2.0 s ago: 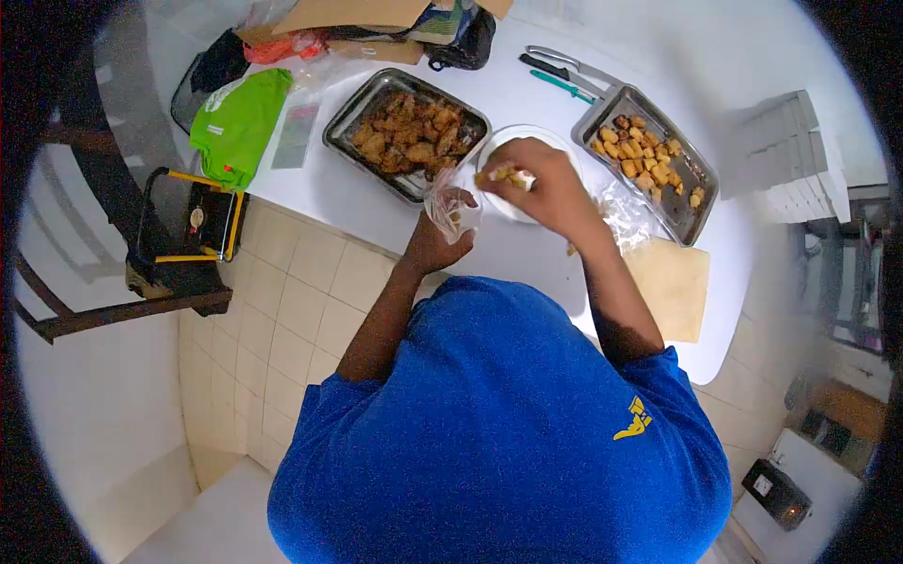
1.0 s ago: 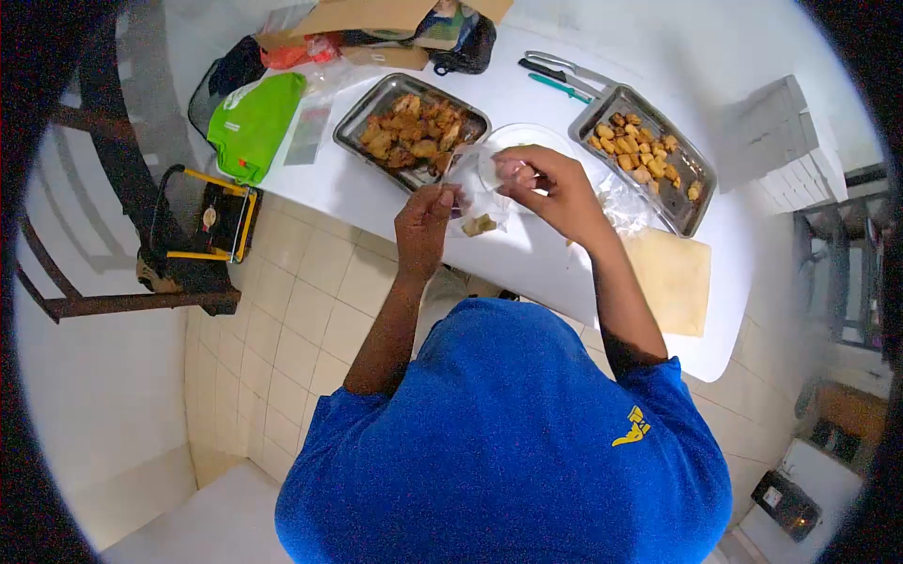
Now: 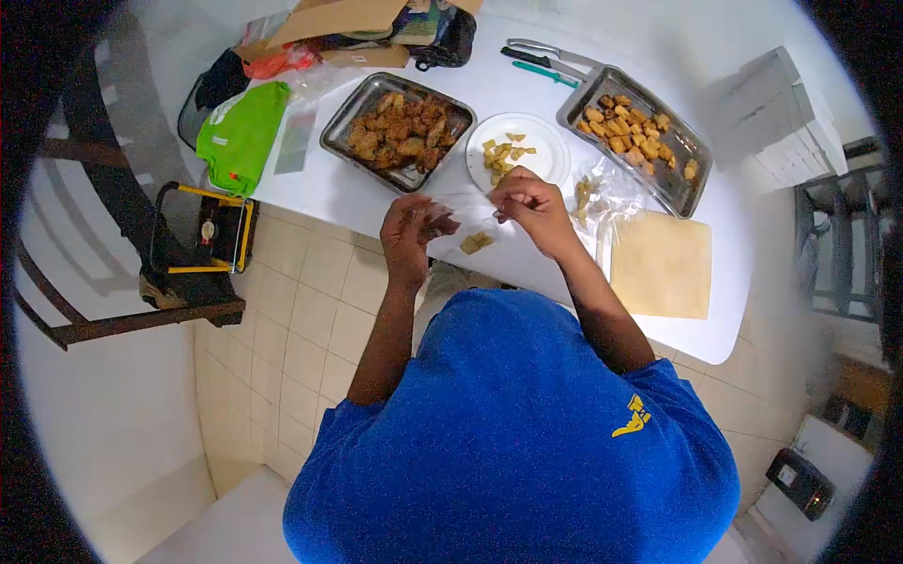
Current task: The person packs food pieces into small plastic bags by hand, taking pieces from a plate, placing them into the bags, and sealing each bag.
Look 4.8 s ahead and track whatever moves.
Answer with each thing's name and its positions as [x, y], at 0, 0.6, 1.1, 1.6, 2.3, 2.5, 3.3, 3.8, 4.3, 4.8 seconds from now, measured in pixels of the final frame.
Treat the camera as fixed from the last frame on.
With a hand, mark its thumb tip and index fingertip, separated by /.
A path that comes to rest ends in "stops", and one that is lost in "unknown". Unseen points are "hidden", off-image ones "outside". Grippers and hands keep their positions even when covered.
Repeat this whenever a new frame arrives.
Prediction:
small clear plastic bag: [466, 226] [467, 243] [481, 265] [560, 235] stops
small clear plastic bag: hidden hidden hidden hidden hidden hidden hidden [301, 134] [304, 137] [287, 105]
pinch of yellowish food pieces: [476, 243] [475, 252] [493, 273] [548, 239] stops
left hand: [419, 205]/[425, 196] [450, 227]/[440, 206] [478, 254]/[481, 237] [436, 232]/[437, 225] [310, 161]/[294, 151] [307, 165]/[297, 152] [306, 117]/[309, 108] [302, 115]/[300, 112] [307, 121]/[302, 121] [280, 84]/[282, 88]
right hand: [498, 202]/[494, 199] [499, 241]/[511, 230] [514, 259]/[507, 251] [586, 238]/[602, 224] [460, 169]/[466, 153] [446, 182]/[449, 168] [453, 175]/[454, 166] stops

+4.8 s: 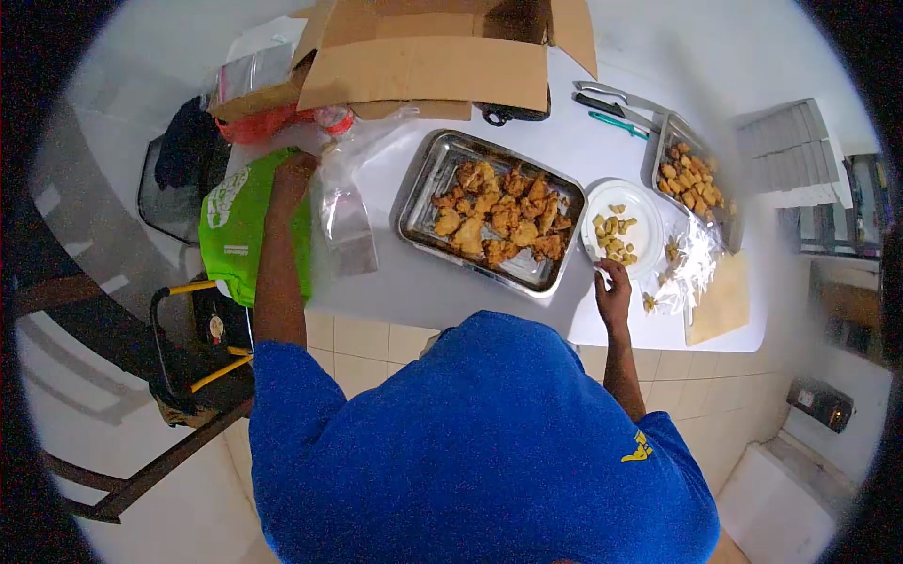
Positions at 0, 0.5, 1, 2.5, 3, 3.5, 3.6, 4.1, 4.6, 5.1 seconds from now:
small clear plastic bag: [336, 190] [365, 218] [562, 266] [677, 317] [690, 326] [657, 352] [648, 352] [601, 319] [626, 359] [626, 371]
left hand: [315, 160]/[316, 162] [358, 205]/[357, 215] [529, 266]/[522, 249] [678, 336]/[671, 313] [645, 313]/[626, 281] [639, 347]/[650, 326] [622, 346]/[631, 322] [576, 331]/[571, 313] [616, 379]/[653, 330] [618, 367]/[661, 354]
right hand: [598, 274]/[599, 265] [578, 274]/[580, 263] [576, 293]/[607, 245] [684, 322]/[699, 296] [704, 328]/[711, 330] [686, 358]/[694, 353] [679, 353]/[688, 350] [638, 339]/[630, 331] [624, 368]/[631, 339] [621, 369]/[620, 349]

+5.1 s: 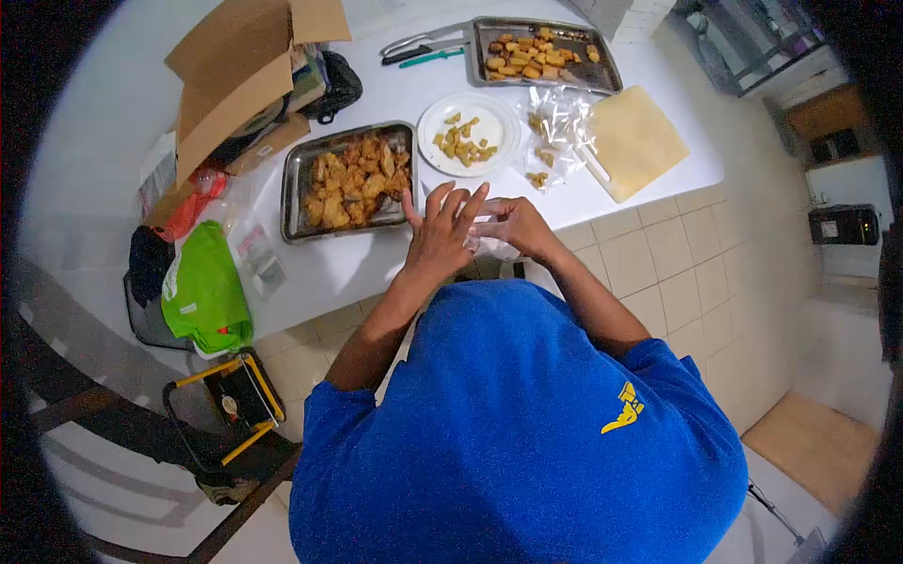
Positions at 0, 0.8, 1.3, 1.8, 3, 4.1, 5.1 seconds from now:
small clear plastic bag: [487, 237] [502, 198] [497, 160] [538, 133] [529, 158] [530, 140] [414, 192]
left hand: [475, 238]/[485, 188] [515, 217]/[483, 160] [487, 167]/[473, 126] [527, 155]/[463, 125] [532, 174]/[516, 122] [519, 168]/[505, 121] [454, 198]/[407, 183]
right hand: [473, 235]/[473, 220] [516, 217]/[512, 195] [506, 152]/[499, 156] [527, 138]/[517, 142] [535, 179]/[515, 154] [552, 146]/[541, 136] [455, 148]/[443, 140]

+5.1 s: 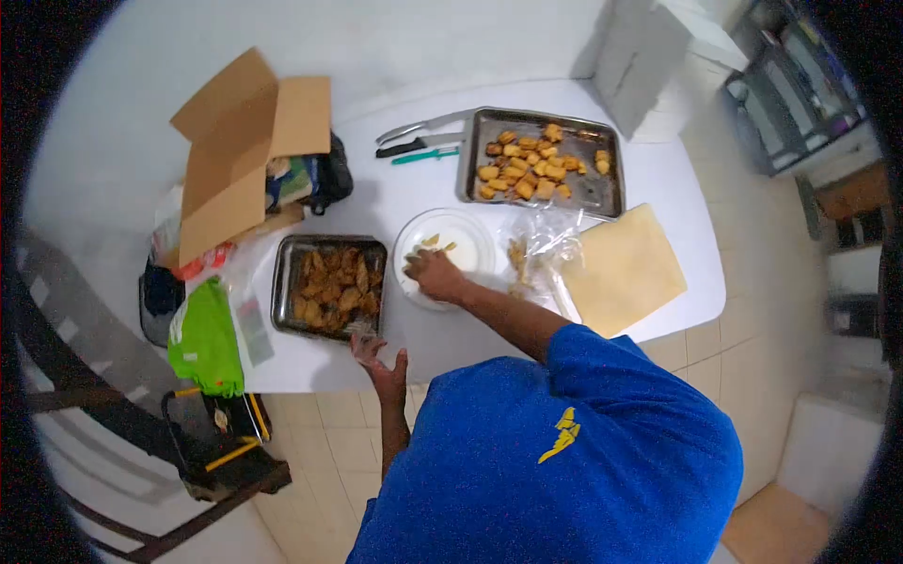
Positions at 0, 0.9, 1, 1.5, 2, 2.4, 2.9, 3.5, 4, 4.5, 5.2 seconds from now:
small clear plastic bag: [367, 343] [369, 350] [367, 354] [358, 351] [354, 352] [350, 368] [369, 352] [367, 355] [349, 366] [344, 360] [328, 315]
pinch of yellowish food pieces: hidden hidden hidden hidden hidden [403, 273] [345, 374] [344, 370] [350, 369] [355, 369] [339, 328]
left hand: [403, 350]/[361, 333] [400, 353]/[348, 338] [398, 357]/[346, 341] [387, 356]/[335, 344] [379, 358]/[330, 342] [381, 367]/[319, 356] [395, 354]/[343, 334] [386, 351]/[341, 331] [384, 350]/[339, 331] [382, 344]/[335, 331] [372, 322]/[342, 292]
right hand: [423, 281]/[412, 271] [419, 281]/[413, 277] [418, 282]/[414, 277] [427, 285]/[417, 278] [425, 281]/[420, 276] [400, 280]/[400, 273] [352, 380]/[341, 372] [355, 380]/[334, 366] [338, 377]/[322, 363] [333, 372]/[315, 355] [323, 327]/[316, 323]

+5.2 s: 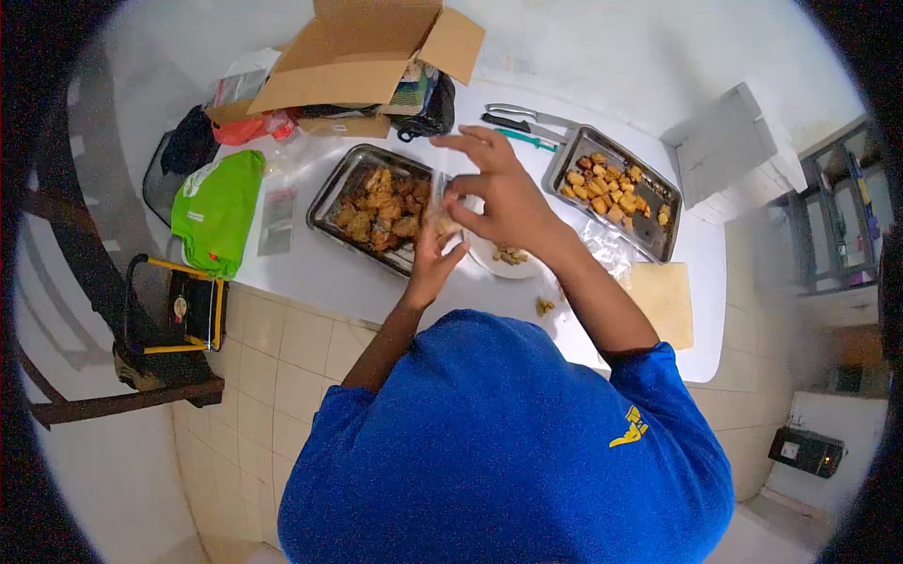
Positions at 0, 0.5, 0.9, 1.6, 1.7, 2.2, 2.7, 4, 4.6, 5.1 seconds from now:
small clear plastic bag: [443, 207] [456, 209] [427, 211] [422, 299] [438, 300] [460, 272] [472, 250] [373, 231] [410, 199] [396, 230]
pinch of yellowish food pieces: [446, 226] [468, 235] [448, 253] [445, 325] [453, 323] [471, 298] [479, 289] [368, 261] [420, 229] [390, 256]
small yellowish food piece: hidden hidden hidden hidden hidden [502, 221] [488, 243] [396, 249] [445, 230] [413, 257]
left hand: [466, 241]/[445, 202] [472, 246]/[468, 228] [457, 262]/[449, 245] [459, 325]/[444, 312] [468, 324]/[453, 311] [486, 302]/[473, 290] [480, 291]/[473, 276] [346, 223]/[351, 209] [358, 183]/[370, 172] [356, 220]/[361, 215]
right hand: [462, 205]/[457, 198] [461, 176]/[459, 166] [511, 185]/[513, 178] [505, 205]/[505, 200] [496, 197]/[499, 188] [512, 226]/[505, 208] [510, 243]/[493, 224] [401, 207]/[402, 201] [457, 175]/[447, 152] [440, 211]/[446, 212]

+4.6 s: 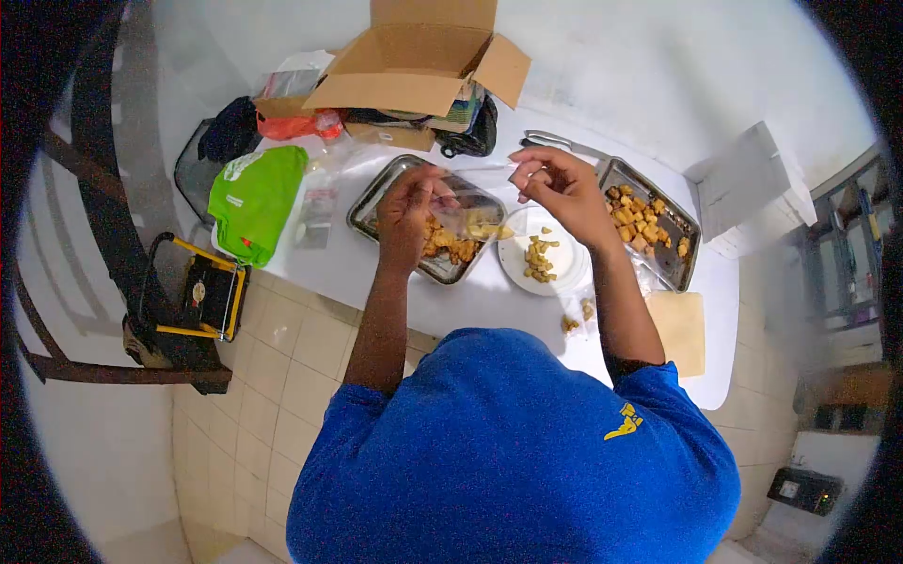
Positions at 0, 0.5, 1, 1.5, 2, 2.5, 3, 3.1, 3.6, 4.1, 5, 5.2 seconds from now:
small clear plastic bag: [473, 202] [456, 229] [470, 259] [555, 276] [599, 300] [613, 305] [629, 257] [625, 256] [603, 251] stops
small clear plastic bag: hidden hidden hidden hidden hidden hidden hidden hidden [317, 210] [317, 210] [304, 193] [310, 193]
pinch of yellowish food pieces: [481, 228] [451, 249] [463, 280] [553, 291] hidden hidden hidden hidden hidden hidden hidden hidden
small yellowish food piece: [504, 231] [472, 252] [483, 284] [566, 297] hidden hidden hidden hidden hidden hidden hidden hidden
left hand: [429, 181]/[440, 173] [423, 214]/[428, 210] [456, 240]/[454, 219] [535, 250]/[539, 246] [592, 301]/[588, 291] [556, 322]/[547, 306] [511, 329]/[509, 320] [501, 315]/[501, 307] [372, 243]/[376, 238] [335, 244]/[316, 224] [295, 216]/[298, 209] [303, 211]/[303, 208]
right hand: [520, 184]/[513, 164] [502, 214]/[505, 217] [499, 251]/[501, 234] [586, 274]/[589, 267] [621, 312]/[625, 289] [624, 294]/[622, 291] [638, 254]/[638, 249] [638, 262]/[641, 254] [619, 250]/[628, 241] [620, 302]/[637, 297] [591, 307]/[605, 300] [591, 318]/[605, 312]

